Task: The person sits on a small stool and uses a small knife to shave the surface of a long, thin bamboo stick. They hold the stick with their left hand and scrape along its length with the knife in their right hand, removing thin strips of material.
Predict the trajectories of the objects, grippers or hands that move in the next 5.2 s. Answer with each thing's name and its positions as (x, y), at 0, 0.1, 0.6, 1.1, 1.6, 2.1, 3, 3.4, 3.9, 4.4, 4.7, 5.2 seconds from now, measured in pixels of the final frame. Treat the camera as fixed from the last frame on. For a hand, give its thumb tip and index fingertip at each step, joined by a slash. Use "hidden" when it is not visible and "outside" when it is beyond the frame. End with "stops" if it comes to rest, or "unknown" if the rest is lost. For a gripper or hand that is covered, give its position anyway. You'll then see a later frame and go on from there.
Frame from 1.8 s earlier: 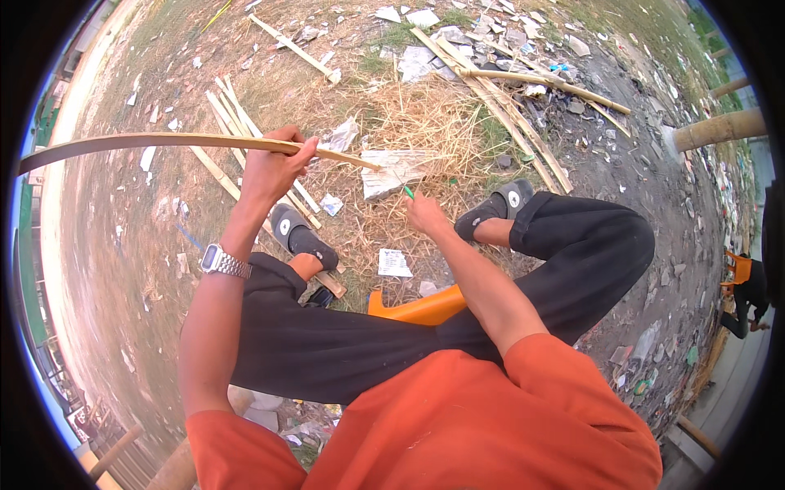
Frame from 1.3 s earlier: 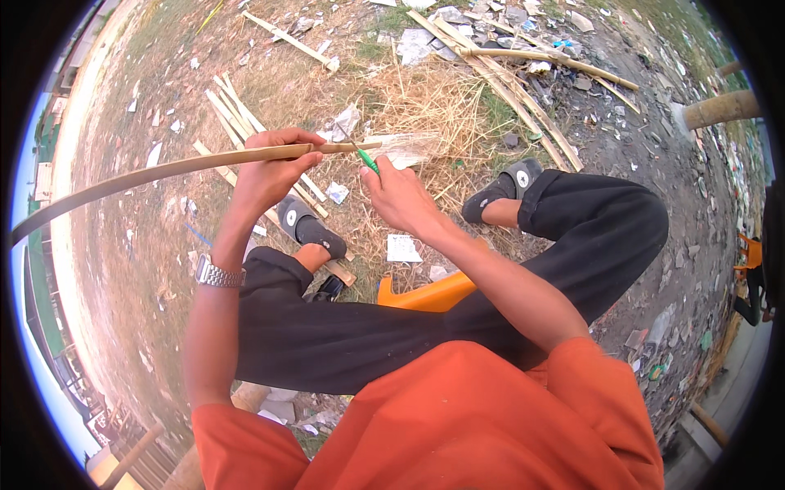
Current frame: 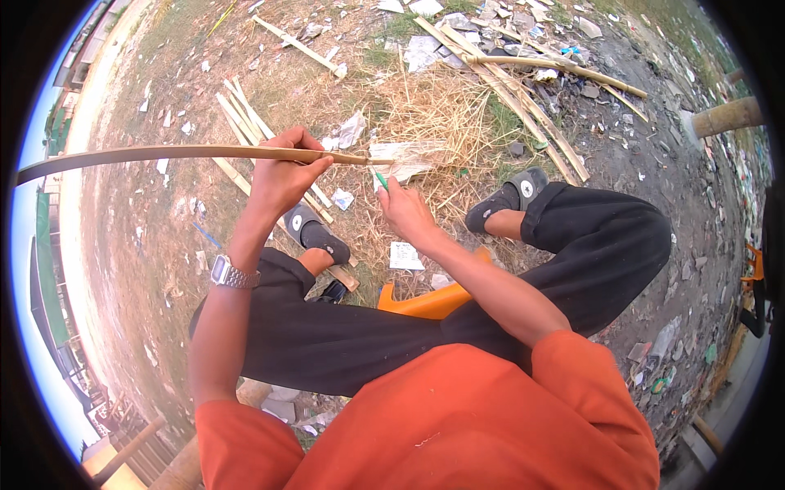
long thin bamboo stick: (208, 151) (206, 145) (205, 135) (204, 128) (195, 133) (202, 119) (194, 118) (199, 110) (205, 107) (209, 104) (205, 109) (208, 117)
small green-handled knife: (379, 178) (378, 175) (389, 174) (395, 175) (406, 171) (356, 155) (352, 164) (372, 172) (375, 172) (382, 172) stops
right hand: (377, 189)/(388, 192) (379, 187)/(390, 192) (389, 185)/(400, 186) (396, 184)/(406, 185) (412, 181)/(419, 181) (358, 172)/(372, 174) (358, 184)/(371, 183) (371, 186)/(381, 188) (377, 188)/(388, 189) (382, 187)/(390, 187) stops

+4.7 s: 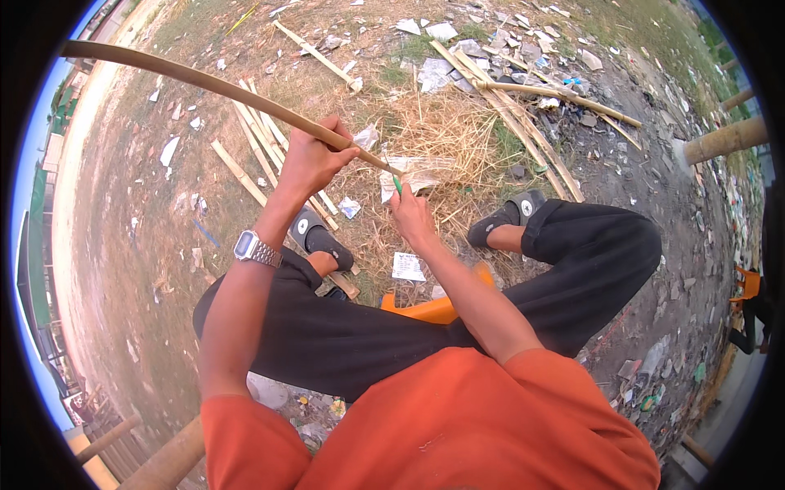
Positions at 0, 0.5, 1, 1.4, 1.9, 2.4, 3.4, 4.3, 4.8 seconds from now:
long thin bamboo stick: (243, 96) (245, 104) (248, 113) (254, 108) (295, 118) (301, 113) (303, 108) (261, 101) (268, 111)
small green-handled knife: (396, 180) (397, 185) (397, 185) (414, 202) (385, 163) (379, 177) (384, 173) (392, 183) (390, 185)
left hand: (357, 153)/(345, 151) (357, 156)/(345, 153) (356, 155)/(346, 153) (358, 152)/(348, 149) (336, 148)/(329, 141) (348, 157)/(338, 150) (353, 155)/(340, 149) (351, 153)/(339, 151) (350, 145)/(338, 144)
right hand: (395, 193)/(402, 195) (396, 196)/(404, 201) (394, 194)/(398, 201) (410, 207)/(418, 213) (394, 163)/(395, 196) (382, 178)/(391, 205) (387, 179)/(396, 201) (393, 187)/(394, 211) (395, 189)/(394, 207)

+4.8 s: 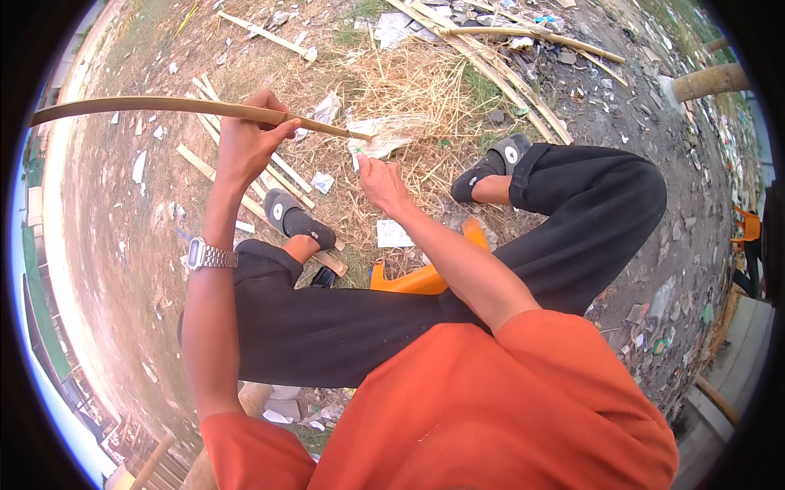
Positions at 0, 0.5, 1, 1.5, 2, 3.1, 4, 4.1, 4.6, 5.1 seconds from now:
long thin bamboo stick: (202, 107) (208, 108) (214, 107) (212, 106) (209, 110) (224, 99) (255, 95) (252, 100) (235, 102) (210, 99)
small green-handled knife: (358, 152) (354, 146) (367, 150) (369, 151) (367, 148) (318, 138) (331, 137) (329, 139) (331, 141) (337, 140)
right hand: (363, 155)/(367, 174) (357, 150)/(359, 169) (368, 150)/(369, 172) (369, 152)/(370, 175) (371, 150)/(374, 171) (324, 134)/(331, 178) (335, 143)/(346, 179) (332, 141)/(345, 177) (336, 144)/(350, 179) (342, 143)/(354, 178)

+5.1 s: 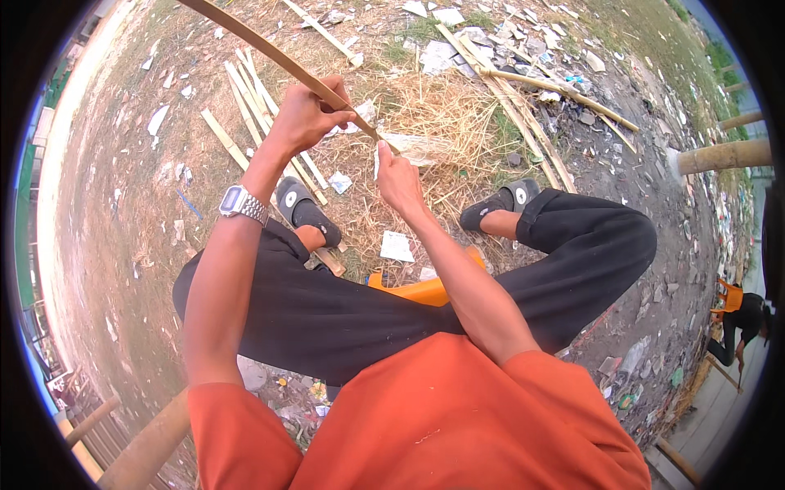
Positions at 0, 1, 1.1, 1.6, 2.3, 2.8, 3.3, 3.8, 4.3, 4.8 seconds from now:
long thin bamboo stick: (282, 60) (292, 53) (282, 51) (253, 48) (258, 48) (261, 48) (262, 40) (266, 38) (267, 55) (251, 56)

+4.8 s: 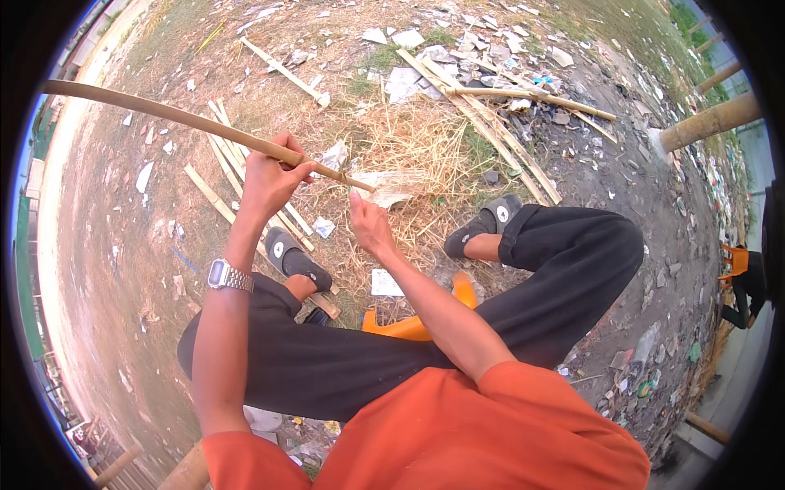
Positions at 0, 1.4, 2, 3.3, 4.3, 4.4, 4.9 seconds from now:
small green-handled knife: (351, 189) (352, 183) (354, 178) (382, 195) (347, 188) (332, 186) (347, 191)
right hand: (359, 190)/(358, 218) (360, 187)/(366, 214) (358, 184)/(366, 212) (385, 194)/(395, 211) (344, 188)/(347, 210) (338, 190)/(340, 211) (348, 193)/(348, 210)

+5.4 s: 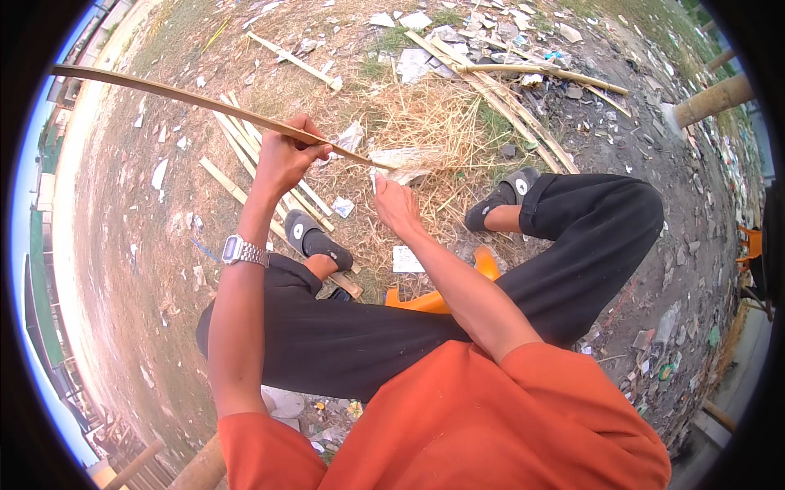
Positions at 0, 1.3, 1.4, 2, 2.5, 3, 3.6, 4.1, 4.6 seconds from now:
long thin bamboo stick: (227, 109) (223, 105) (222, 103) (217, 110) (224, 100) (229, 107) (253, 96) (241, 95) (238, 107)
small green-handled knife: (374, 173) (404, 180) (404, 178) (357, 165) (374, 167) (370, 167) (374, 168) (398, 179) (398, 177)
right hand: (376, 174)/(381, 191) (404, 181)/(416, 191) (404, 177)/(417, 187) (359, 168)/(362, 187) (374, 172)/(376, 191) (378, 172)/(383, 188) (378, 173)/(377, 190) (395, 181)/(396, 198) (401, 180)/(408, 196)

